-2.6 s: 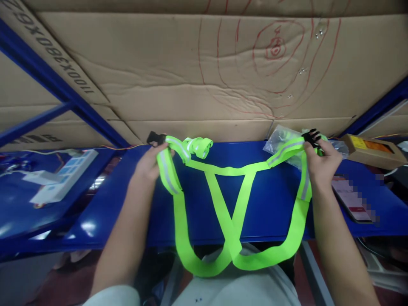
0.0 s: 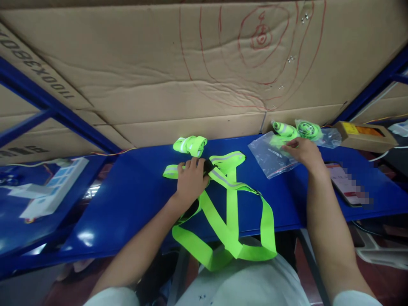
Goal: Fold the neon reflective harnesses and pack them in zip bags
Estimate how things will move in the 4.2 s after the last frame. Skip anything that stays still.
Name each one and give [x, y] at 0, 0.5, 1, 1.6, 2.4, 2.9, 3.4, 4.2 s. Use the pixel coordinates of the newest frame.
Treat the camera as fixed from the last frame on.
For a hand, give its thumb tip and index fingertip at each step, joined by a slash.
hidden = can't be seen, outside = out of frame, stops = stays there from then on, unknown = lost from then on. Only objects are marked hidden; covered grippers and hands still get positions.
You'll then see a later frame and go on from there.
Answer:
neon green reflective harness with black buckle: [226, 207] [226, 203] [224, 205] [216, 196] [221, 187] [223, 190] [224, 194] [224, 203]
clear plastic zip bag: [274, 154] [289, 142] [308, 127] stops
left hand: [204, 174]/[204, 163] [216, 179]/[210, 159] [162, 165]/[158, 171] [149, 160]/[145, 156] [175, 142]/[173, 140] [182, 148]/[180, 143] [182, 156]/[178, 146] [195, 151]/[199, 140]

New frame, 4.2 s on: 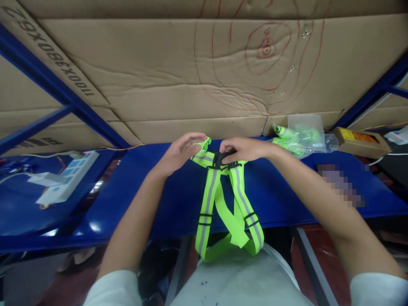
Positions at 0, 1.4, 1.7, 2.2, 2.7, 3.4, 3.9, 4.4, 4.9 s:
neon green reflective harness with black buckle: [226, 196] [259, 175] [226, 174] [241, 179] [242, 178] [226, 176] [211, 176] [210, 179] [207, 178]
left hand: [203, 147]/[206, 138] [262, 164]/[275, 163] [235, 167]/[236, 169] [238, 194]/[235, 172] [237, 243]/[236, 236] [179, 221]/[199, 209] [167, 203]/[178, 179] [261, 194]/[258, 155] [263, 189]/[259, 161]
right hand: [222, 164]/[221, 158] [245, 103]/[246, 108] [256, 120]/[254, 126] [262, 124]/[259, 130] [261, 128]/[265, 129] [258, 136]/[259, 139] [264, 155]/[266, 156] [274, 165]/[271, 167] [277, 167]/[276, 162]

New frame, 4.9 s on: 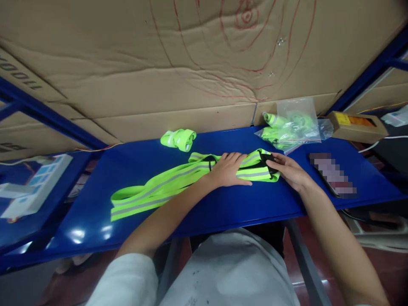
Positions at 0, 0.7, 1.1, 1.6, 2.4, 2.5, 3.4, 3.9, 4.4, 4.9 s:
neon green reflective harness with black buckle: [194, 177] [196, 183] [191, 185] [189, 184] [194, 182] [197, 181] [203, 178] [208, 173] [208, 177] [221, 173]
left hand: [253, 185]/[248, 155] [254, 175]/[250, 157] [248, 173]/[244, 157] [245, 174]/[241, 157] [245, 174]/[236, 157] [245, 175]/[237, 160] [244, 173]/[232, 160] [240, 175]/[228, 162] [238, 175]/[230, 169] [239, 177]/[239, 165]
right hand: [266, 161]/[266, 155] [266, 160]/[263, 147] [250, 165]/[249, 155] [250, 165]/[260, 155] [244, 159]/[245, 153] [242, 162]/[249, 155] [238, 159]/[238, 156] [238, 158]/[245, 152] [237, 163]/[234, 150] [233, 167]/[237, 162]

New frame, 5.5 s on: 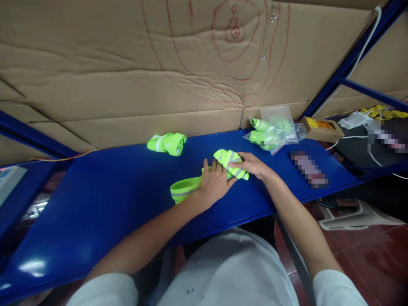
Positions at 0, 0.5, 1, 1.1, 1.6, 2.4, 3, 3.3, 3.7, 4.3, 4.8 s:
neon green reflective harness with black buckle: [220, 170] [233, 164] [230, 163] [231, 163] [233, 167] [221, 187] [215, 198] [213, 198] [212, 196] [219, 177] [220, 172]
left hand: [236, 178]/[224, 165] [231, 178]/[223, 164] [228, 182]/[226, 166] [227, 187]/[231, 174] [222, 195]/[224, 184] [217, 182]/[223, 181] [218, 174]/[212, 178] [216, 173]/[211, 178] [215, 170]/[211, 174] [193, 155]/[200, 156] [204, 168]/[210, 157]
right hand: [227, 165]/[229, 161] [239, 156]/[237, 148] [233, 161]/[234, 155] [232, 162]/[239, 151] [234, 165]/[237, 150] [226, 184]/[213, 178] [215, 198]/[206, 190] [221, 187]/[210, 189] [210, 194]/[211, 186] [217, 178]/[217, 170] [223, 171]/[219, 164]

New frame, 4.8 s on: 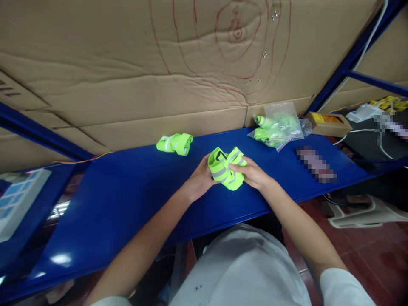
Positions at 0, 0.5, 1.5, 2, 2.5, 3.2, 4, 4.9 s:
neon green reflective harness with black buckle: [227, 168] [222, 168] [214, 171] [212, 171] [216, 175] [282, 163] [256, 169] [233, 161]
clear plastic zip bag: [283, 122] [283, 122] [283, 122] [283, 122] [283, 122] [283, 122] [234, 144] [206, 133]
left hand: [212, 164]/[217, 154] [202, 178]/[221, 156] [221, 168]/[216, 154] [224, 175]/[209, 151] [223, 184]/[213, 154] [278, 149]/[272, 133] [237, 159]/[229, 163] [221, 165]/[222, 166]
right hand: [230, 167]/[226, 160] [224, 168]/[220, 160] [220, 163]/[218, 156] [204, 172]/[217, 166] [210, 168]/[219, 170] [277, 159]/[286, 161] [245, 161]/[256, 164] [223, 154]/[231, 152]

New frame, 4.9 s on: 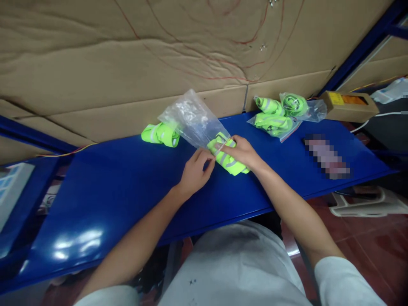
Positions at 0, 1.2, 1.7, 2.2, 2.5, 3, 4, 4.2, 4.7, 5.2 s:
neon green reflective harness with black buckle: [228, 155] [212, 155] [213, 152] [208, 154] [210, 151] [208, 153] [202, 150] [206, 150] [204, 149] [202, 147]
clear plastic zip bag: [194, 121] [169, 114] [171, 113] [180, 127] [187, 133] [198, 144] [203, 149] [206, 149] [203, 148] [202, 145]
left hand: [213, 160]/[213, 162] [205, 146]/[206, 139] [207, 148]/[209, 140] [206, 146]/[210, 143] [214, 154]/[218, 149] [225, 165]/[229, 158] [221, 159]/[228, 160] [218, 153]/[227, 165] [217, 151]/[225, 161] [215, 152]/[218, 159]
right hand: [215, 147]/[226, 144] [211, 156]/[219, 136] [220, 144]/[222, 132] [216, 143]/[215, 144] [221, 139]/[221, 139] [230, 131]/[227, 137] [214, 152]/[220, 139] [219, 144]/[228, 142] [211, 162]/[220, 143] [217, 154]/[217, 146]

